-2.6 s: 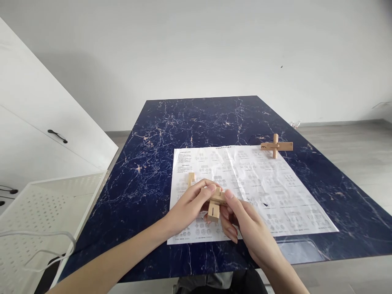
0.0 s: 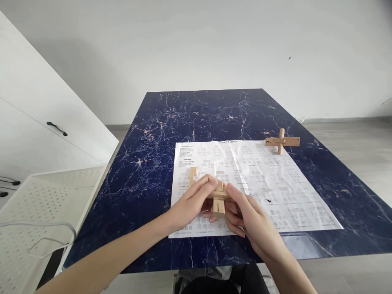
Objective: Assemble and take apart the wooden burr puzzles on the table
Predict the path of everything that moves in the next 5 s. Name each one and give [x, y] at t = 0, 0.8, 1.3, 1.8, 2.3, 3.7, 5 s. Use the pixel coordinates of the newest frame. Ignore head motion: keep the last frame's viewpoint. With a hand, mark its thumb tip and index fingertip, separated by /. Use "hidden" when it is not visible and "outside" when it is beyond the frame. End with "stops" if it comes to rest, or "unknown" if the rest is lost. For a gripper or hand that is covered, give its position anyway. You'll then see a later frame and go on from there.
light wooden burr puzzle: [219, 199] [186, 157] [208, 174] [209, 173] [220, 187] [219, 186] [221, 195]
light notched wooden block: [194, 174] [194, 174] [209, 198] [232, 189] [241, 197] [236, 190] [227, 197]
left hand: [220, 179]/[218, 195] [196, 155]/[195, 158] [220, 181]/[217, 172] [224, 195]/[213, 163] [233, 213]/[226, 174] [234, 207]/[225, 173] [235, 216]/[234, 180]
right hand: [226, 182]/[237, 213] [210, 197]/[215, 202] [204, 200]/[211, 181] [230, 197]/[230, 176] [247, 191]/[228, 182] [244, 192]/[238, 184] [240, 202]/[225, 186]

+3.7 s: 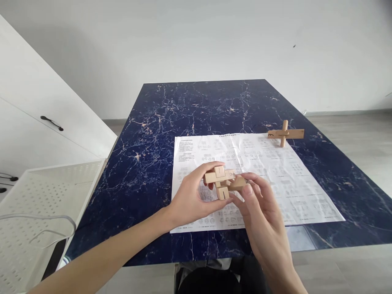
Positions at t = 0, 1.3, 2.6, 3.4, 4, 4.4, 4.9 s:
light wooden burr puzzle: [220, 180] [222, 189] [230, 213] [235, 223] [251, 178] [291, 158] [289, 158]
light notched wooden block: [238, 184] [228, 191] [238, 214] [238, 230] hidden hidden hidden
left hand: [235, 201]/[226, 167] [236, 210]/[235, 173] [239, 246]/[250, 199] [245, 249]/[260, 208] [235, 208]/[230, 170] [219, 185]/[220, 171] [210, 174]/[211, 168]
right hand: [246, 186]/[239, 177] [241, 196]/[226, 180] [242, 206]/[242, 232] [246, 221]/[223, 214] [261, 184]/[257, 199] [298, 158]/[302, 182] [288, 180]/[291, 196]

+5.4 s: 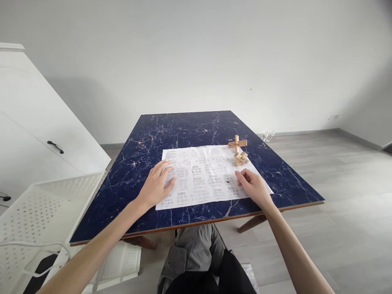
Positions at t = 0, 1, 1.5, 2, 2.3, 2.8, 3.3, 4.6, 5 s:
brown wooden cross puzzle: [238, 144] [238, 144] [238, 144] [238, 144] [238, 144] [238, 144] [238, 144] [233, 146] [228, 142]
left hand: [174, 178]/[175, 171] [159, 185]/[155, 175] [158, 186]/[155, 177] [157, 186]/[155, 178] [157, 187]/[156, 180] [157, 187]/[156, 180] [157, 188]/[156, 182] stops
right hand: [235, 171]/[241, 183] [231, 174]/[239, 186] [233, 174]/[239, 185] [233, 174]/[239, 184] [232, 174]/[239, 185] [232, 174]/[239, 185] [237, 171]/[241, 182] [233, 147]/[234, 142] [232, 145]/[230, 144]

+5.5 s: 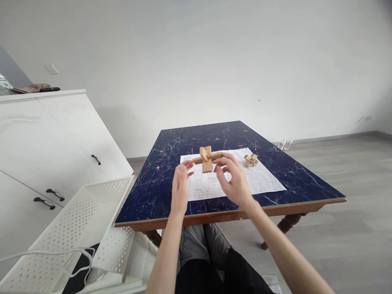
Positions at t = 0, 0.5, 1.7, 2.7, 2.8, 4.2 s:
brown wooden cross puzzle: [206, 158] [195, 187] [211, 191] [213, 192] [215, 194] [222, 194]
left hand: [182, 168]/[192, 163] [185, 178]/[196, 178] [207, 183]/[203, 183] unknown
right hand: [218, 167]/[212, 165] [206, 196]/[201, 197] [218, 194]/[216, 197] [221, 195]/[218, 196] [223, 195]/[221, 198] [232, 194]/[229, 199]

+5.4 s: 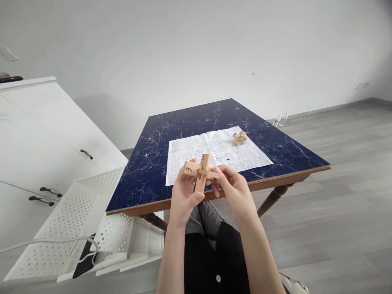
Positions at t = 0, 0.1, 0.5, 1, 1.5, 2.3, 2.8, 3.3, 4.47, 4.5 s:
brown wooden cross puzzle: [202, 172] [206, 173] [210, 184] [211, 185] [221, 192] [216, 186] [217, 175] [210, 174] [195, 176] [195, 176]
left hand: [204, 193]/[197, 161] [217, 202]/[198, 160] [229, 214]/[205, 160] [227, 204]/[207, 162] [234, 209]/[219, 166] [235, 211]/[212, 157] [219, 188]/[195, 157] [200, 173]/[197, 168] [197, 170]/[189, 162] [197, 170]/[189, 161]
right hand: [213, 168]/[210, 178] [214, 169]/[210, 179] [214, 174]/[207, 178] [215, 175]/[211, 181] [220, 174]/[216, 184] [222, 172]/[215, 179] [227, 166]/[220, 172] [220, 168]/[214, 171] [204, 175]/[204, 173] [204, 175]/[203, 174]

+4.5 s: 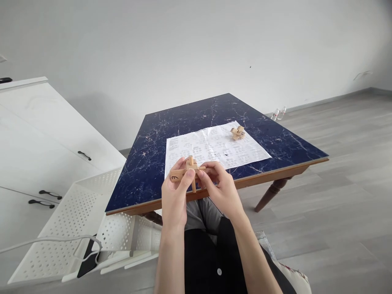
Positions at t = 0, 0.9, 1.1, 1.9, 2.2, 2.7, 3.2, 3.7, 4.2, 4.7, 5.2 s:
brown wooden cross puzzle: [191, 173] [197, 179] [203, 175] [209, 172] [219, 171] stops
left hand: [192, 167]/[185, 159] [171, 160]/[154, 153] [172, 157]/[157, 150] [199, 155]/[202, 159] [219, 169]/[217, 172] [215, 167]/[211, 177] [209, 167]/[205, 176] [207, 166]/[203, 175] stops
right hand: [200, 172]/[200, 171] [203, 173]/[201, 182] [209, 169]/[207, 177] [216, 167]/[213, 175] [223, 164]/[220, 171] [217, 170]/[214, 167] [216, 169]/[212, 167] [215, 168]/[212, 167] [217, 165]/[213, 165] stops

